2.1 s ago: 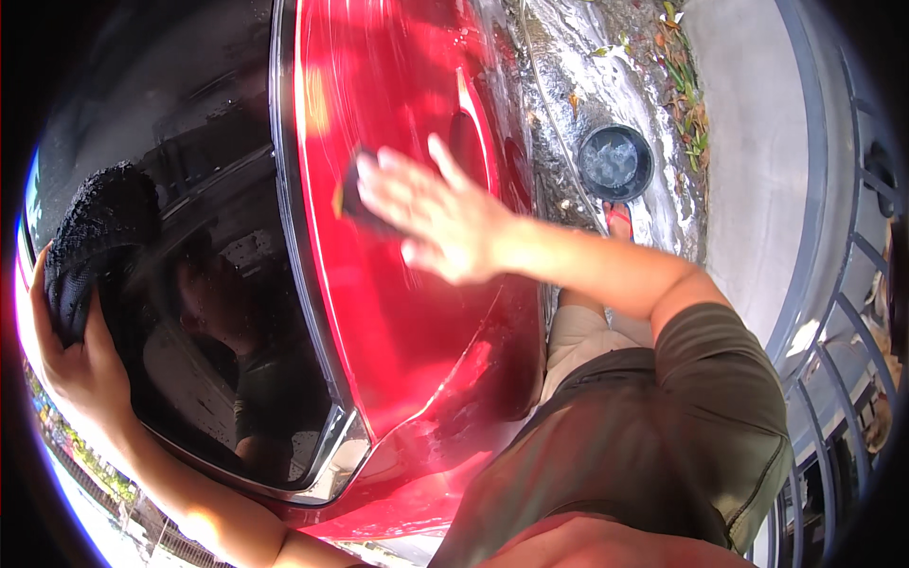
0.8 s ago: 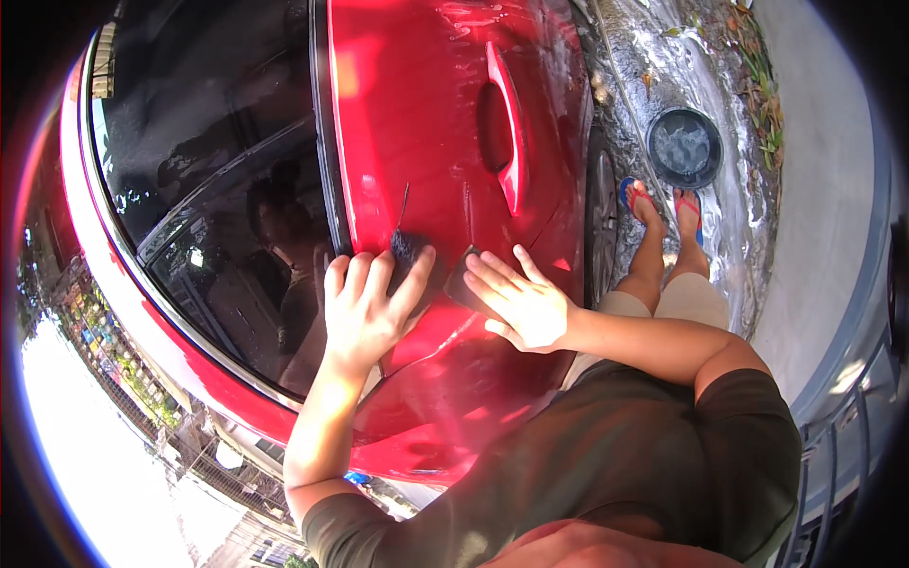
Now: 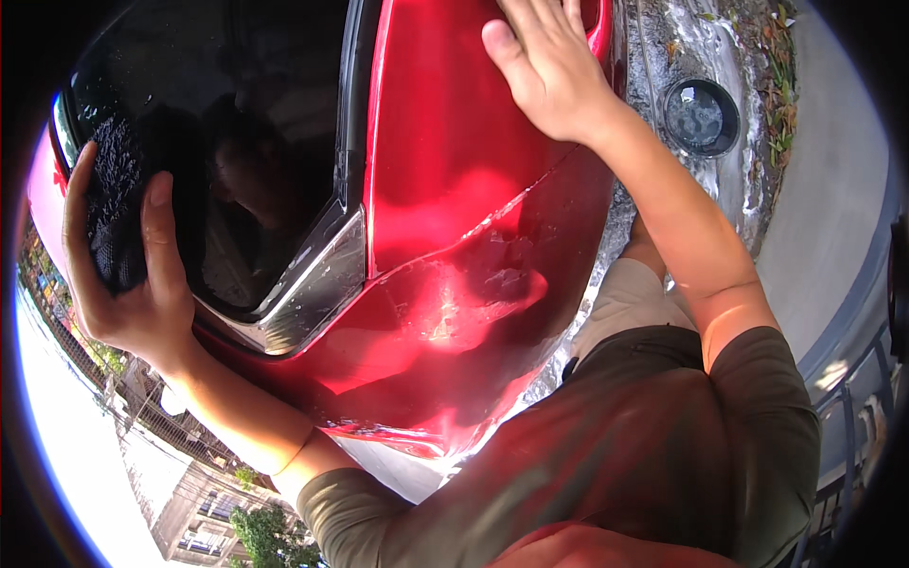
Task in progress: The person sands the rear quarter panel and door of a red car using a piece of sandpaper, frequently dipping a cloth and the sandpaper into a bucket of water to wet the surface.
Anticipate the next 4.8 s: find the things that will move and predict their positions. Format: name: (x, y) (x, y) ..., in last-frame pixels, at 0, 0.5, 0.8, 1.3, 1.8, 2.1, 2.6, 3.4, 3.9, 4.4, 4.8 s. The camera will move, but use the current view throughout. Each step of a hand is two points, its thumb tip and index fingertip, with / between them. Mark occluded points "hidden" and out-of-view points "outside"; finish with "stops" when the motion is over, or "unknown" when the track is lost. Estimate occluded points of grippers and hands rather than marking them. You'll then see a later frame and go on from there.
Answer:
dark navy cloth: (118, 206) (196, 204) (198, 207) (242, 183) (233, 185) (245, 189) (346, 307) (240, 240) (244, 233) (261, 208) (231, 217)
black sandpaper on a sanding block: (478, 139) (457, 121) (427, 156) (419, 88) (413, 17) (430, 19) (429, 169) (436, 127) (440, 99) (391, 185) (487, 187)
left hand: (147, 170)/(92, 153) (215, 199)/(177, 141) (236, 191)/(195, 128) (280, 183)/(235, 103) (270, 195)/(222, 110) (287, 208)/(230, 123) (359, 335)/(342, 276) (257, 228)/(214, 187) (259, 226)/(226, 177) (285, 199)/(255, 153) (263, 209)/(223, 162)
right hand: (486, 77)/(480, 15) (469, 171)/(452, 102) (457, 239)/(432, 169) (484, 111)/(473, 24) (436, 160)/(406, 74) (437, 100)/(429, 20) (451, 192)/(437, 104) (439, 80)/(424, 17) (456, 191)/(426, 111) (454, 231)/(396, 180) (501, 245)/(475, 182)

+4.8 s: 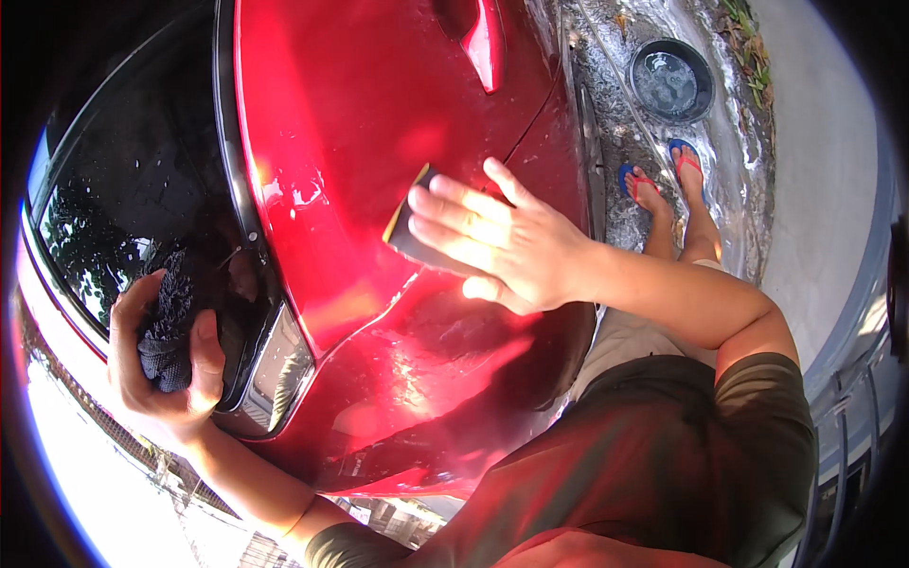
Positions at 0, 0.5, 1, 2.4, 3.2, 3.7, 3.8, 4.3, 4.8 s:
dark navy cloth: (170, 321) (177, 315) (178, 310) (190, 313) (193, 289) (199, 310) (202, 303) (215, 309) (172, 290)
black sandpaper on a sanding block: (423, 227) (460, 178) (439, 121) (341, 2) (387, 6) (440, 177) (408, 116) (380, 182) (359, 152)
left hand: (194, 308)/(154, 275) (200, 304)/(161, 266) (198, 307)/(155, 268) (222, 303)/(175, 256) (231, 299)/(178, 251) (236, 312)/(184, 266) (237, 316)/(186, 268) (246, 322)/(195, 270) (201, 281)/(153, 244)
right hand: (458, 285)/(405, 226) (471, 239)/(455, 159) (454, 202)/(442, 114) (365, 76)/(371, 4) (440, 155)/(428, 66) (441, 217)/(417, 131) (437, 212)/(414, 128) (387, 205)/(361, 104) (367, 19)/outside

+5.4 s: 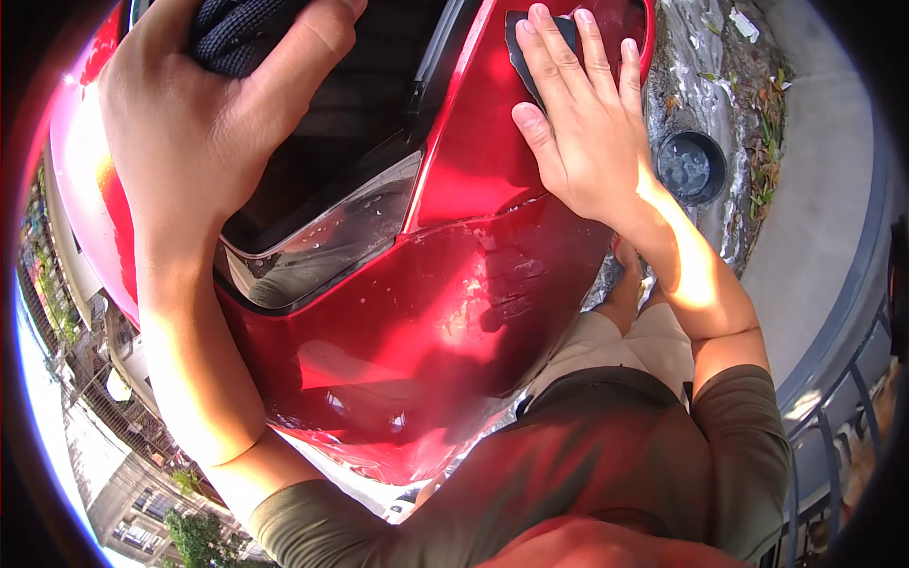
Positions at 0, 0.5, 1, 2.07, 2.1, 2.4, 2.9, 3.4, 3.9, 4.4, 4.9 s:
dark navy cloth: (241, 26) (267, 7) (348, 11) outside outside outside outside outside outside outside outside
black sandpaper on a sanding block: (537, 54) (497, 55) outside outside outside outside outside outside (564, 7) outside outside
left hand: (338, 13)/outside (333, 1)/outside (400, 17)/outside (486, 40)/outside (465, 21)/outside outside outside outside (540, 4)/outside unknown
right hand: (513, 151)/(508, 68) (486, 121)/(503, 34) (491, 7)/outside outside (541, 13)/outside outside outside outside (547, 51)/outside outside outside

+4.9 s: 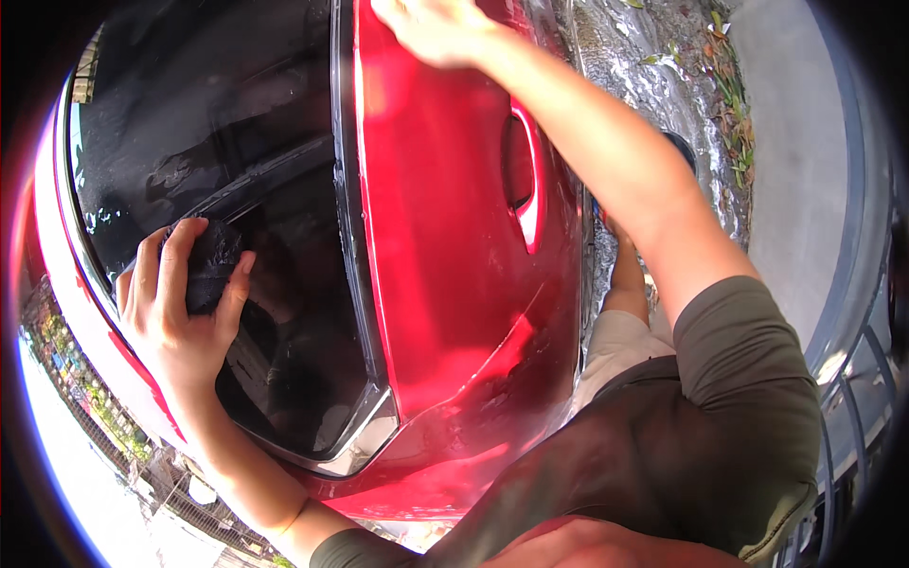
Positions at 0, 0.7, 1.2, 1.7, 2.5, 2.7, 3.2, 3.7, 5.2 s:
dark navy cloth: (206, 267) (218, 258) (220, 245) (218, 270) (217, 263) (216, 271) (219, 253) (219, 257) (223, 272)
black sandpaper on a sanding block: (395, 22) (381, 63) (379, 110) (379, 158) (397, 28) (402, 139) (495, 21) (480, 44) (381, 132)
left hand: (236, 256)/(195, 223) (255, 261)/(209, 221) (251, 244)/(203, 197) (255, 267)/(201, 230) (255, 259)/(202, 218) (255, 268)/(202, 230) (264, 249)/(213, 207) (256, 253)/(206, 211) (267, 272)/(212, 227)
right hand: (376, 5)/outside (399, 118)/(389, 48) outside (419, 203)/(372, 147) (411, 75)/(409, 15) (413, 196)/(406, 118) (458, 88)/(487, 47) (452, 87)/(490, 45) (392, 121)/(389, 50)

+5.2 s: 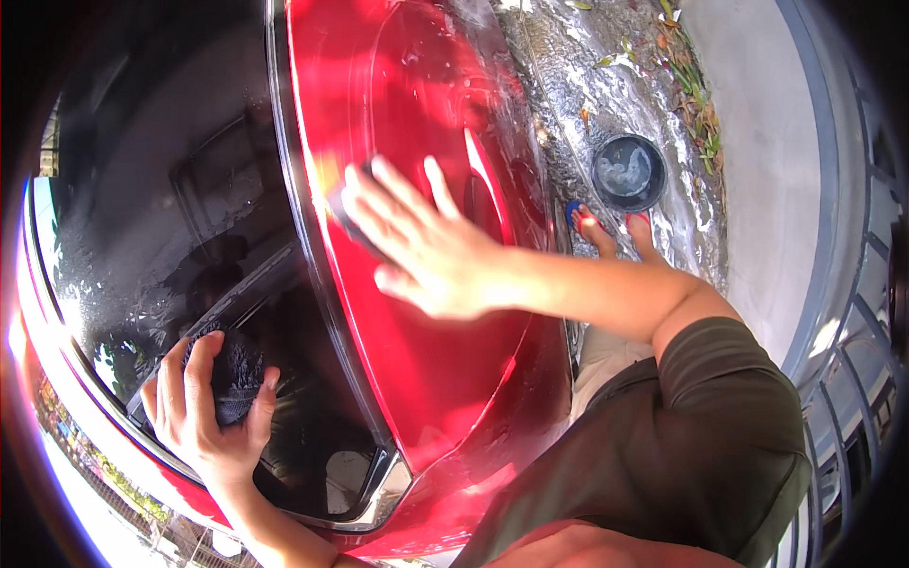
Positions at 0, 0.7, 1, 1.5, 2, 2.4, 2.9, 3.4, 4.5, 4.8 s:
dark navy cloth: (230, 378) (233, 376) (233, 360) (236, 374) (249, 265) (260, 248) (267, 266) (264, 243) (263, 257) (259, 269)
black sandpaper on a sanding block: (352, 213) (379, 187) (374, 41) (423, 284) (347, 59) outside (329, 146) (315, 51) (311, 125) (329, 168)
left hand: (270, 371)/(209, 338) (268, 371)/(211, 339) (271, 354)/(213, 318) (271, 370)/(216, 338) (283, 275)/(241, 212) (291, 259)/(259, 196) (294, 280)/(250, 223) (299, 261)/(255, 203) (296, 271)/(248, 214) (295, 271)/(248, 214)
right hand: (361, 201)/(346, 123) (390, 243)/(372, 171) (381, 119)/(389, 55) (410, 255)/(390, 179) (362, 106)/(354, 45) (328, 48)/outside (359, 207)/(333, 135) (337, 131)/(315, 69) (347, 170)/(314, 105) (345, 170)/(315, 101)

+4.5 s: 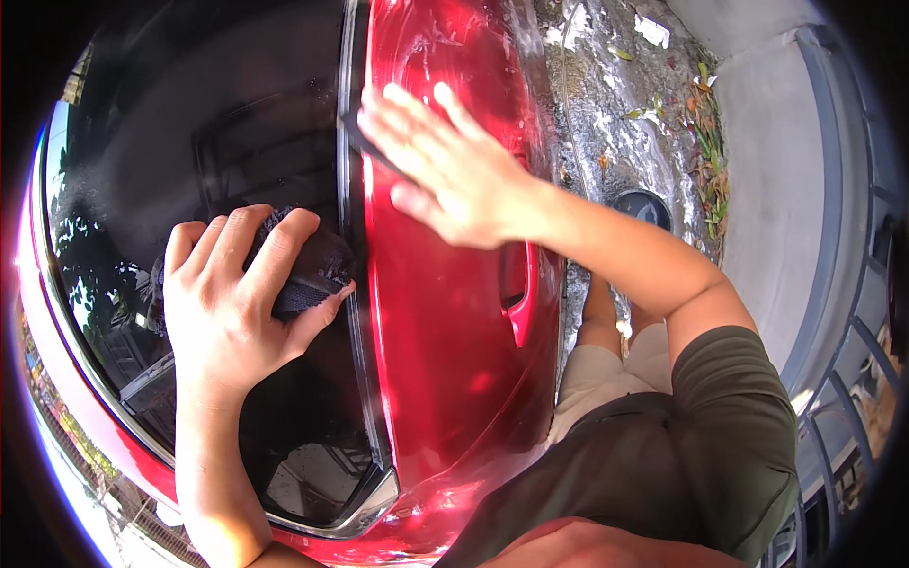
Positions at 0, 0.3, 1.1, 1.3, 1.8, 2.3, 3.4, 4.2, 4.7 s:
dark navy cloth: (304, 270) (298, 281) outside (648, 204) (631, 232) (624, 233) (435, 225) (442, 373) (304, 276)
black sandpaper on a sanding block: (366, 139) (376, 187) (769, 176) (769, 183) (731, 269) (715, 259) (668, 187) (603, 140) (417, 197)
left hand: (334, 289)/(296, 223) (333, 289)/(296, 223) (541, 15)/outside (637, 176)/(605, 195) (647, 239)/(627, 238) (636, 235)/(626, 235) (493, 185)/(465, 163) (455, 383)/(437, 364) (324, 270)/(278, 271)
right hand: (394, 193)/(372, 118) (392, 193)/(373, 115) (782, 179)/(765, 154) (782, 174)/(762, 162) (738, 263)/(728, 261) (720, 262)/(712, 248) (677, 192)/(661, 175) (625, 137)/(587, 110) (432, 251)/(412, 183)

